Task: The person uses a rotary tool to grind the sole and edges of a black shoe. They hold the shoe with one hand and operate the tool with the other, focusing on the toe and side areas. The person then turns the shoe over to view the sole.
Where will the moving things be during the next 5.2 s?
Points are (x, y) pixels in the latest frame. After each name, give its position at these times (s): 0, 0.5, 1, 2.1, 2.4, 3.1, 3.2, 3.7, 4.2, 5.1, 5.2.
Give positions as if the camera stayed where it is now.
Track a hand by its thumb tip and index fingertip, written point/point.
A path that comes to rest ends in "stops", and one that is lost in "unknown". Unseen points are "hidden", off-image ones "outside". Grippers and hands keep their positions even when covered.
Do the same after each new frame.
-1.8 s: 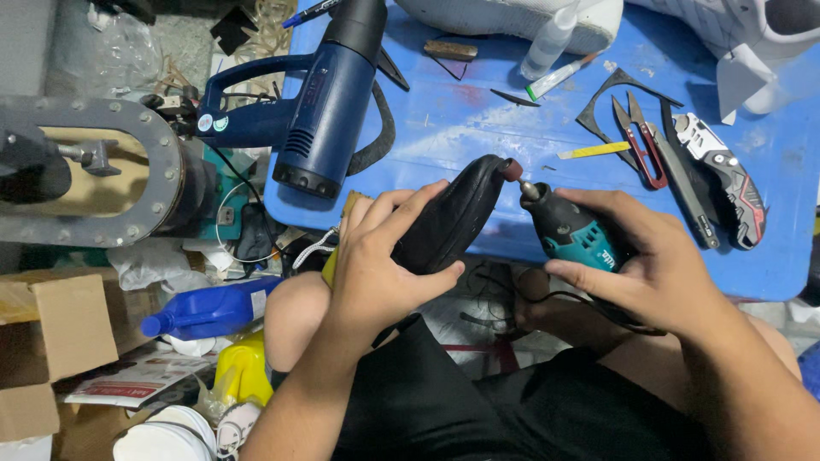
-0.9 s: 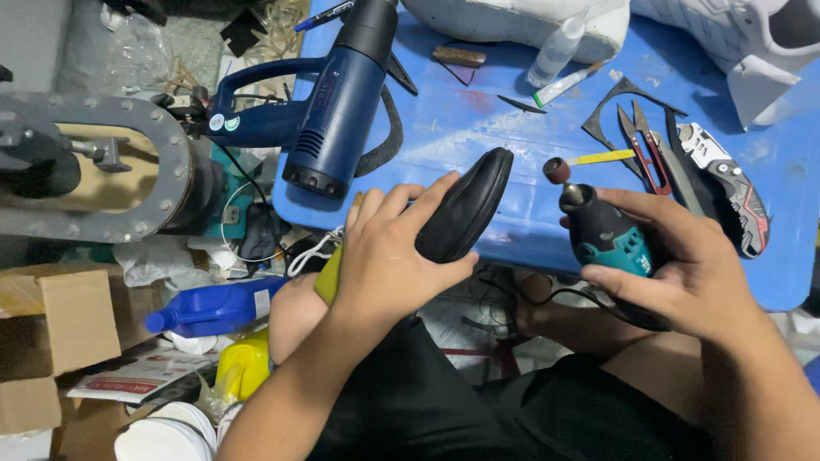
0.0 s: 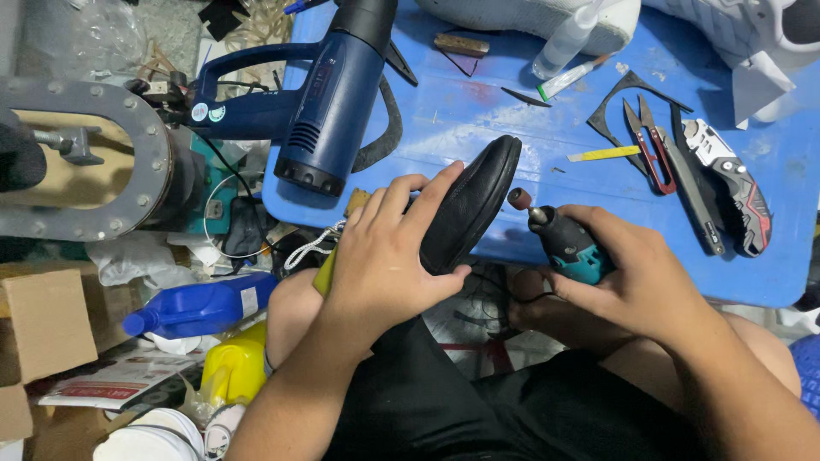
left hand: (462, 274)/(457, 163) (463, 275)/(458, 163) (459, 279)/(453, 164) (439, 281)/(444, 168) (444, 285)/(444, 174) (422, 207)/(441, 178) (422, 207)/(440, 178) (439, 219)/(447, 181) (446, 222)/(447, 184) stops
right hand: (555, 281)/(561, 213) (554, 279)/(562, 207) (550, 290)/(551, 222) (570, 288)/(582, 200) (571, 291)/(579, 210) (565, 300)/(563, 218) (567, 300)/(564, 217) (577, 289)/(580, 209) (568, 293)/(576, 215) (561, 297)/(567, 219) (560, 295)/(567, 219)

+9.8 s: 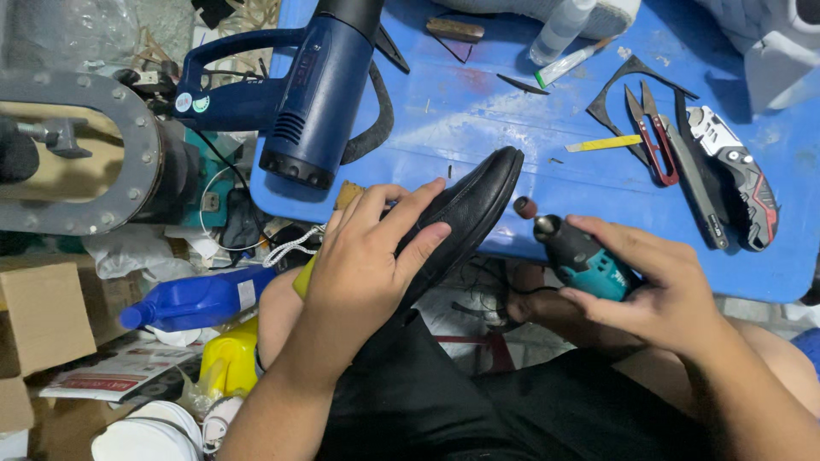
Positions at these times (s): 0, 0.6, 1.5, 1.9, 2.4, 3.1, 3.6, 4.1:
teal and black rotary tool: (586, 261) (579, 263) (564, 262) (557, 272) (564, 264) (556, 274) (567, 260) (557, 273)
right hand: (571, 299)/(577, 221) (564, 299)/(573, 221) (551, 298)/(556, 223) (547, 307)/(549, 234) (552, 299)/(555, 223) (545, 310)/(545, 237) (556, 295)/(560, 220) (548, 306)/(549, 233)

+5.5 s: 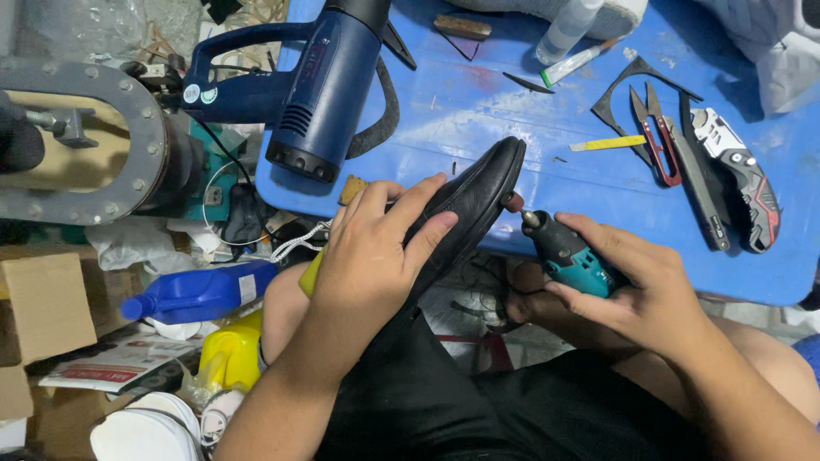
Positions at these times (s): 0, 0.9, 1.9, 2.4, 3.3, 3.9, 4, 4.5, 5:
teal and black rotary tool: (571, 257) (566, 267) (573, 265) (574, 263) (593, 257) (573, 252) (569, 252) (558, 265) (577, 263)
left hand: (451, 224)/(439, 178) (451, 225)/(439, 177) (452, 227)/(437, 179) (451, 228)/(439, 179) (449, 224)/(437, 178) (443, 209)/(438, 170) stops
right hand: (558, 293)/(565, 217) (556, 303)/(558, 229) (562, 299)/(565, 225) (563, 298)/(568, 223) (575, 293)/(590, 215) (559, 290)/(568, 209) (559, 288)/(565, 208) (549, 300)/(550, 222) (564, 301)/(568, 222)

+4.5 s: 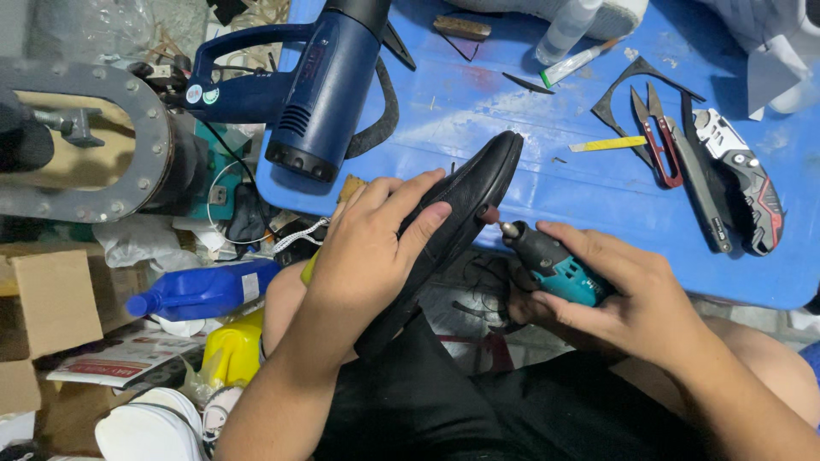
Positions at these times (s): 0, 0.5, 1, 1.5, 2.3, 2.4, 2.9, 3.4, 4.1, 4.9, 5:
black leather shoe: (446, 230) (446, 230) (435, 213) (433, 217) (434, 225) (431, 228) (430, 236) stops
teal and black rotary tool: (557, 265) (576, 264) (618, 255) (615, 254) (571, 261) (567, 261) (557, 267) (552, 264) stops
left hand: (443, 210)/(438, 170) (444, 212)/(439, 170) (472, 198)/(469, 147) (459, 253)/(450, 135) (430, 281)/(441, 150) (427, 281)/(438, 150) (424, 293)/(444, 160) stops
right hand: (549, 300)/(550, 223) (564, 301)/(568, 222) (577, 284)/(599, 202) (580, 285)/(608, 206) (555, 295)/(560, 222) (552, 295)/(556, 221) (540, 298)/(546, 225) (535, 296)/(542, 223) (530, 303)/(532, 228) stops

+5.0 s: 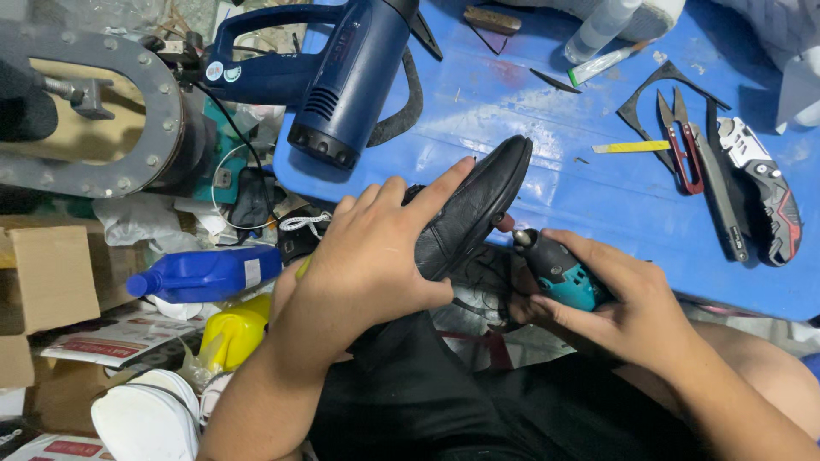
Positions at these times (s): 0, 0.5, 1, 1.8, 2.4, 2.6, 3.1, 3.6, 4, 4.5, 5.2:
teal and black rotary tool: (562, 271) (560, 275) (569, 265) (579, 269) (573, 269) stops
left hand: (436, 294)/(465, 158) (441, 291)/(466, 156) (441, 293)/(464, 155) (454, 295)/(469, 167) (454, 294)/(467, 166) (453, 294)/(466, 166) (451, 289)/(464, 166) (448, 282)/(466, 163) (447, 289)/(464, 165) stops
right hand: (545, 305)/(553, 229) (546, 311)/(550, 234) (551, 300)/(560, 224) (563, 299)/(571, 231) (558, 299)/(567, 229) stops

